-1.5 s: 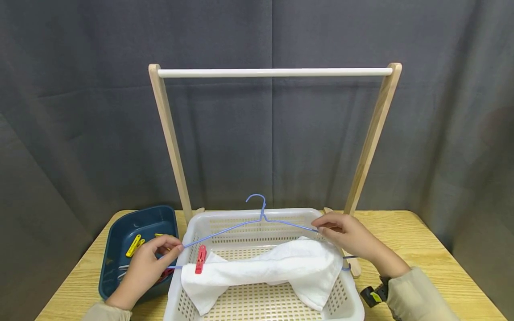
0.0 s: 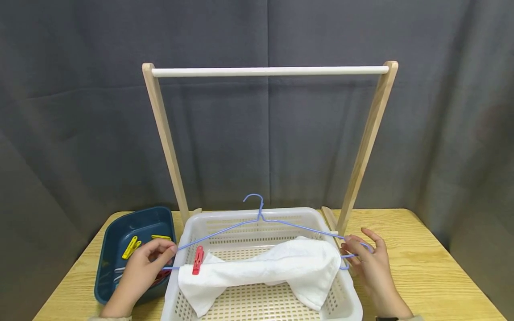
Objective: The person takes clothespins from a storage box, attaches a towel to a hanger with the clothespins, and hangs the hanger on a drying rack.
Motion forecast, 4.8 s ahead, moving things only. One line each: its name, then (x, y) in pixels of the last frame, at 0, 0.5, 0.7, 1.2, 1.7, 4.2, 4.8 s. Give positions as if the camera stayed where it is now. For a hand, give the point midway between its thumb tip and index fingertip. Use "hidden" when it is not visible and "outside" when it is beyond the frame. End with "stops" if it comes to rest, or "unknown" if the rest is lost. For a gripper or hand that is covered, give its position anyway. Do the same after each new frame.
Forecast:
left hand: (182, 242) (169, 237) (162, 236) (167, 253) (175, 266) (164, 274) (168, 265)
right hand: (350, 228) (336, 232) (332, 233) stops

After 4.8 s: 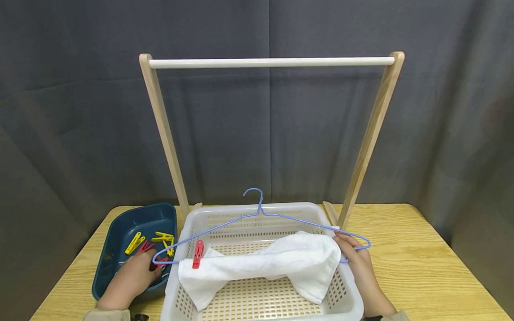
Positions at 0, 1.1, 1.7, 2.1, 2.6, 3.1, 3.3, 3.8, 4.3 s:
red clothespin: (159, 263) (155, 260) (153, 252) (154, 249) (152, 248) (150, 243) (150, 239) (149, 235) (151, 232)
left hand: (169, 260) (167, 256) (166, 246) (164, 238) (165, 244) (164, 237) (163, 235) (161, 230) (164, 226)

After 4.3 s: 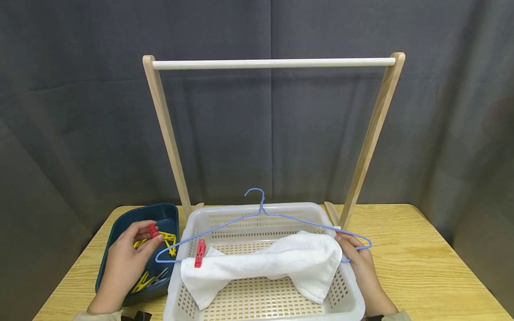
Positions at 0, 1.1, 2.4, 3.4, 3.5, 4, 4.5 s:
blue wire hanger: (262, 213) (262, 213) (262, 213) (263, 214) (263, 213) (262, 209) (260, 195)
red clothespin: (153, 231) (167, 233) (178, 237) (181, 239) (182, 239) (189, 237) (204, 226)
left hand: (166, 226) (179, 227) (190, 232) (191, 234) (193, 234) (200, 234) (214, 224)
right hand: (331, 230) (338, 227) (331, 207) (324, 222) (325, 222) (322, 220) (326, 208)

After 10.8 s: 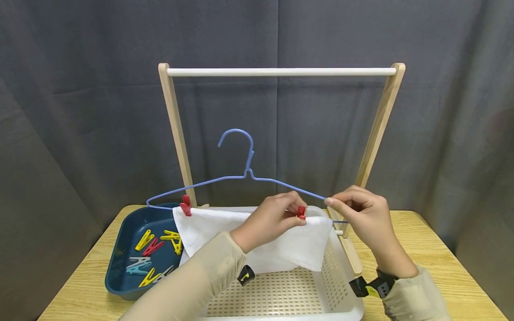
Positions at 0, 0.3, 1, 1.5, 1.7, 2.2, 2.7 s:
left hand: (304, 213) (303, 213) (305, 214) (293, 212) (285, 212) (259, 202) (227, 184)

